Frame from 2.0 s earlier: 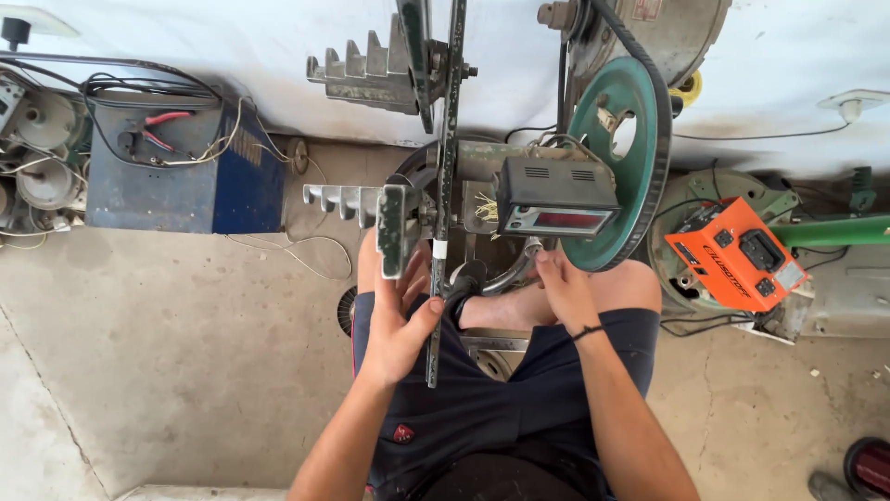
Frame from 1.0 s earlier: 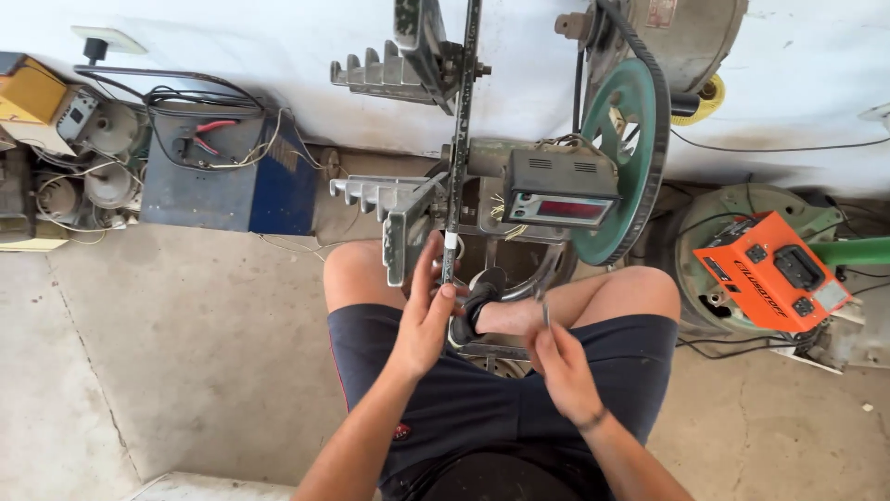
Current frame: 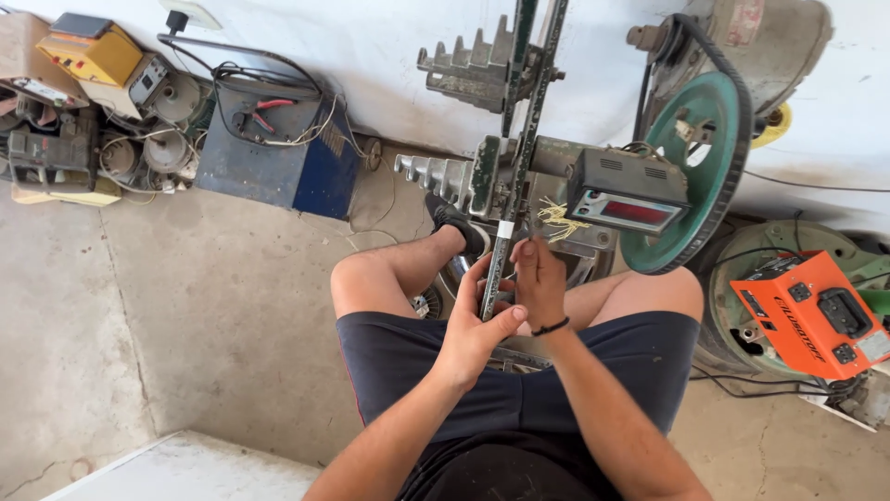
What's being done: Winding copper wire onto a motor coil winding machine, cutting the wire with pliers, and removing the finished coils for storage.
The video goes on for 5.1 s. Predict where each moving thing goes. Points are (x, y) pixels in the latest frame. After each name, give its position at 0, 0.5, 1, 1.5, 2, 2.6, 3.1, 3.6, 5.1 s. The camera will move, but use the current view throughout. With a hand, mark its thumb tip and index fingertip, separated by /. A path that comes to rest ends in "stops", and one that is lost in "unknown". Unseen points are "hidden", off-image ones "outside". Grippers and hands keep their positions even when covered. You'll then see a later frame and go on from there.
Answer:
silver wrench: (530, 231) (526, 231) (529, 241) (554, 259) (598, 259) hidden hidden hidden hidden
metal winding arm with stepped coil forms: (517, 167) (520, 145) (523, 138) (525, 141) (505, 161) (490, 155) (507, 145) stops
left hand: (523, 309)/(490, 258) (522, 291)/(509, 246) (509, 271)/(503, 241) (509, 292)/(495, 258) (472, 285)/(446, 239) (480, 343)/(446, 327) (622, 259)/(622, 218) (594, 272)/(587, 206) (329, 86)/(322, 84)
right hand: (531, 242)/(514, 260) (518, 254)/(509, 256) (502, 269)/(517, 260) (560, 265)/(542, 275) (616, 233)/(624, 230) (671, 217)/(668, 215) (637, 212)/(631, 211) (662, 233)/(654, 235) unknown

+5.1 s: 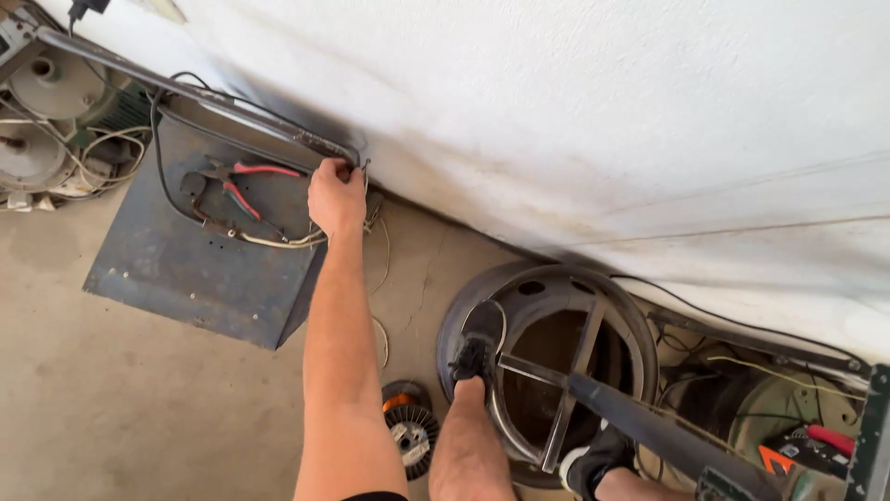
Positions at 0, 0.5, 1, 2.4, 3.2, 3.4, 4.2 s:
thin copper wire: (364, 170) (368, 171) outside outside outside outside outside
left hand: (352, 169)/(342, 162) (378, 182)/(373, 183) outside outside outside outside outside

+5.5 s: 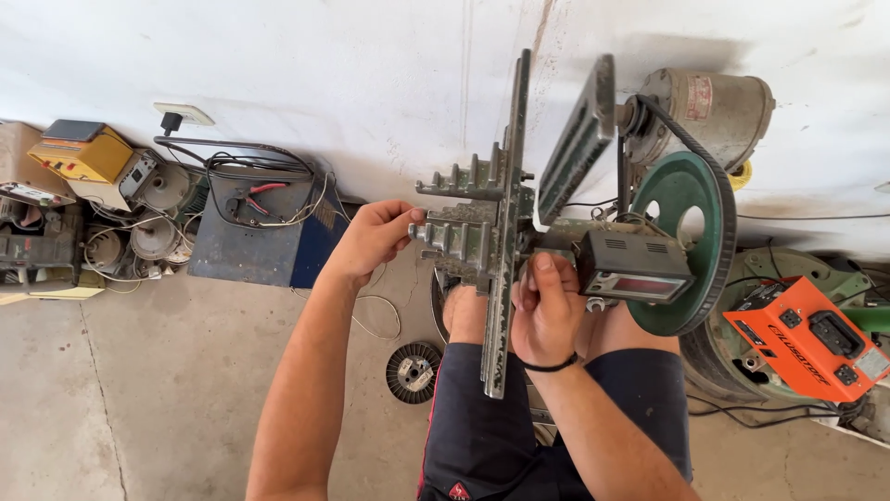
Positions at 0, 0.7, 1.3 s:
thin copper wire: (466, 239) (466, 251) (462, 273)
left hand: (421, 212)/(422, 227) (409, 243)/(410, 248) (431, 305)/(438, 307)
right hand: (542, 256)/(534, 274) (527, 270)/(528, 276) (527, 273)/(517, 279)

